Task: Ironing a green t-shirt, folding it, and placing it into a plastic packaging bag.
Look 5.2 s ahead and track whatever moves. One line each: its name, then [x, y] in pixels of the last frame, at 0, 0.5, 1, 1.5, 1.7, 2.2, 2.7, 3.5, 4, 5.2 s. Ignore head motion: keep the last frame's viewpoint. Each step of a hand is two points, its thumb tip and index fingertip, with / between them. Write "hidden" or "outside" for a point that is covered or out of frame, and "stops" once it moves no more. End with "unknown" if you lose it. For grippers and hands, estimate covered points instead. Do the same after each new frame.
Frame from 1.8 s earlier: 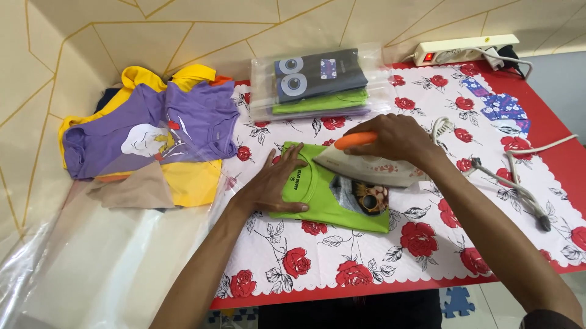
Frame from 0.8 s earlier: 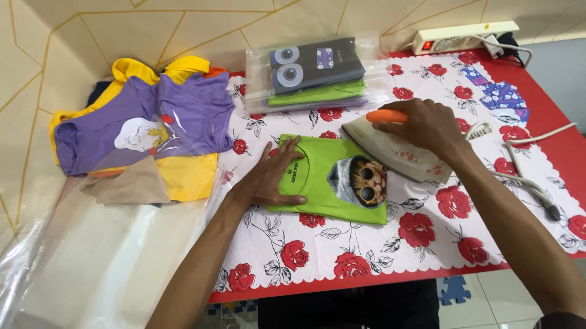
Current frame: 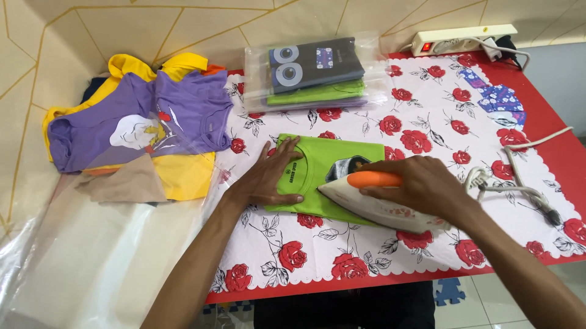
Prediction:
white iron with orange handle: [383, 199] [371, 211] [355, 209] [350, 216] [348, 218] [351, 203] [358, 213] [372, 201] [375, 190] [389, 164]
left hand: [306, 203]/[305, 157] [301, 170]/[304, 156] [304, 174]/[304, 158] [304, 175]/[304, 159] [304, 175]/[304, 159] [298, 167]/[304, 157] [298, 168]/[303, 158] [298, 169]/[304, 157] stops
right hand: [367, 196]/[361, 174] [356, 213]/[343, 191] [340, 212]/[328, 192] [334, 220]/[322, 199] [333, 224]/[323, 205] [338, 206]/[329, 189] [343, 211]/[331, 193] [358, 203]/[346, 185] [353, 181]/[354, 164] [369, 146]/[376, 135]

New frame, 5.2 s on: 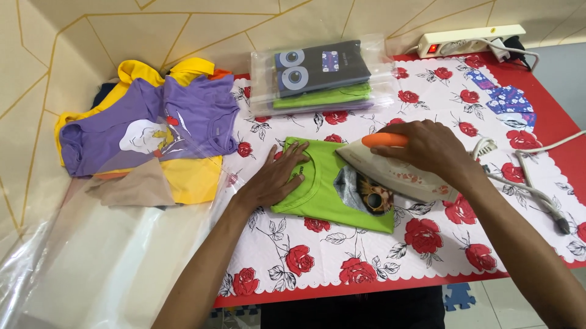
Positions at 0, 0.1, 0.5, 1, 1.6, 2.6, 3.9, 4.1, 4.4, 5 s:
white iron with orange handle: [396, 168] [404, 165] [420, 161] [398, 208] [371, 208] [349, 210] [363, 204] [349, 209] [366, 207] [355, 212]
right hand: [376, 150]/[382, 139] [382, 141]/[393, 129] [418, 148]/[408, 123] [384, 203]/[377, 176] [353, 209]/[348, 189] [331, 213]/[321, 194] [351, 205]/[338, 187] [332, 215]/[318, 196] [354, 211]/[341, 190] [337, 214]/[325, 193]

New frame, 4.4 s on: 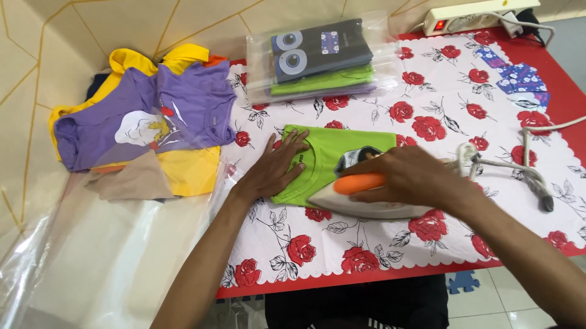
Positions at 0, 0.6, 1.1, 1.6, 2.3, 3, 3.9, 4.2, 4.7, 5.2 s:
white iron with orange handle: [369, 196] [358, 201] [399, 166] [394, 148] [471, 68] [486, 67] [502, 65] stops
green t-shirt with cat print: [331, 165] [331, 165] [331, 165] [331, 165] [331, 165] [343, 172] [335, 173] stops
clear plastic packaging bag: [133, 198] [133, 198] [133, 198] [133, 198] [133, 198] [133, 198] [138, 211] [109, 218] [122, 153] [179, 110]
left hand: [307, 164]/[310, 149] [306, 164]/[311, 150] [308, 164]/[311, 148] [307, 164]/[311, 149] [304, 164]/[311, 149] [296, 146]/[294, 123] [201, 109]/[172, 97] [150, 172]/[139, 158] [113, 70]/[39, 59] [293, 139]/[299, 118]
right hand: [357, 200]/[344, 179] [340, 203]/[326, 181] [383, 162]/[378, 144] [376, 140]/[375, 123] [483, 38]/[494, 25] [527, 63]/[511, 67] [369, 132]/[371, 122] [374, 129]/[375, 121] [363, 152]/[363, 126] [372, 144]/[378, 134]

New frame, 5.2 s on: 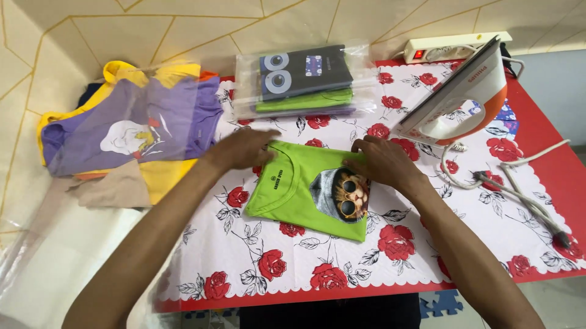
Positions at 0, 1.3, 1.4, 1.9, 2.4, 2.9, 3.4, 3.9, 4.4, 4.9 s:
white iron with orange handle: [460, 97] [460, 97] [460, 97] [459, 97] [449, 94] [355, 170] [336, 162] [333, 158] [331, 163] [326, 165]
green t-shirt with cat print: [311, 189] [325, 183] [313, 184] stops
clear plastic packaging bag: [163, 123] [139, 126] stops
left hand: [272, 156]/[280, 136] [271, 227]/[273, 218] [275, 229]/[272, 218] [285, 192]/[279, 153] [263, 173]/[273, 152] stops
right hand: [349, 164]/[355, 155] [383, 202]/[375, 191] [379, 170]/[377, 164] [494, 87]/[504, 76] [482, 85]/[473, 95] [335, 160]/[329, 148] [304, 155]/[303, 142] [298, 141]/[301, 131] [295, 150]/[298, 140] [295, 159]/[292, 147]

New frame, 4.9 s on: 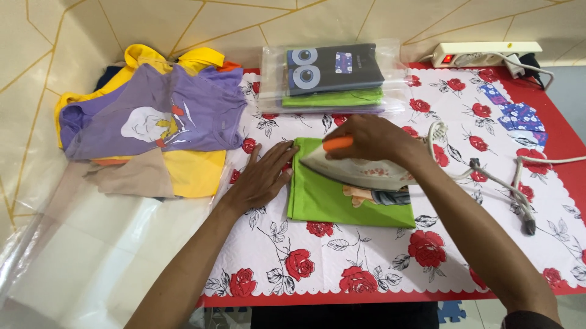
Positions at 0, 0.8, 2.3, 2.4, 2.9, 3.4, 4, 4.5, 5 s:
white iron with orange handle: [355, 164] [360, 182] [361, 206] [360, 204] [355, 204] [353, 195] [357, 175] [358, 169] [367, 158]
left hand: [291, 170]/[298, 150] [301, 202]/[300, 148] [297, 225]/[300, 151] stops
right hand: [327, 156]/[322, 143] [330, 174]/[327, 160] [342, 216]/[330, 200] [340, 211]/[329, 196] [333, 204]/[323, 190] [325, 191]/[320, 178] [323, 162]/[327, 148] [327, 152]/[331, 142] [335, 142]/[335, 130]

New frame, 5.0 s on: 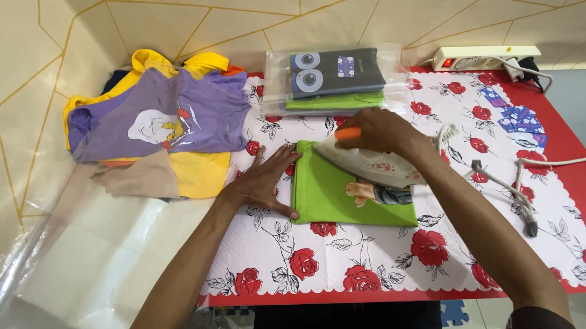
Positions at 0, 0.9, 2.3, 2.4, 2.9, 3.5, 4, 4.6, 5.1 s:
white iron with orange handle: [369, 159] [370, 158] [410, 167] [409, 171] [378, 177] [381, 164] [402, 152] [365, 153] [355, 152]
left hand: [301, 225]/[302, 155] [301, 224]/[303, 156] [300, 224]/[303, 155] [300, 225]/[303, 155] [301, 225]/[302, 155] [304, 203]/[299, 153] [296, 201]/[295, 152] [293, 187]/[293, 151] [291, 182]/[293, 152]
right hand: [337, 144]/[337, 132] [337, 141]/[341, 130] [382, 146]/[378, 135] [384, 157]/[378, 144] [350, 171]/[349, 157] [351, 157]/[351, 143] [373, 139]/[377, 128] [337, 152]/[335, 138] [323, 138]/[328, 130]

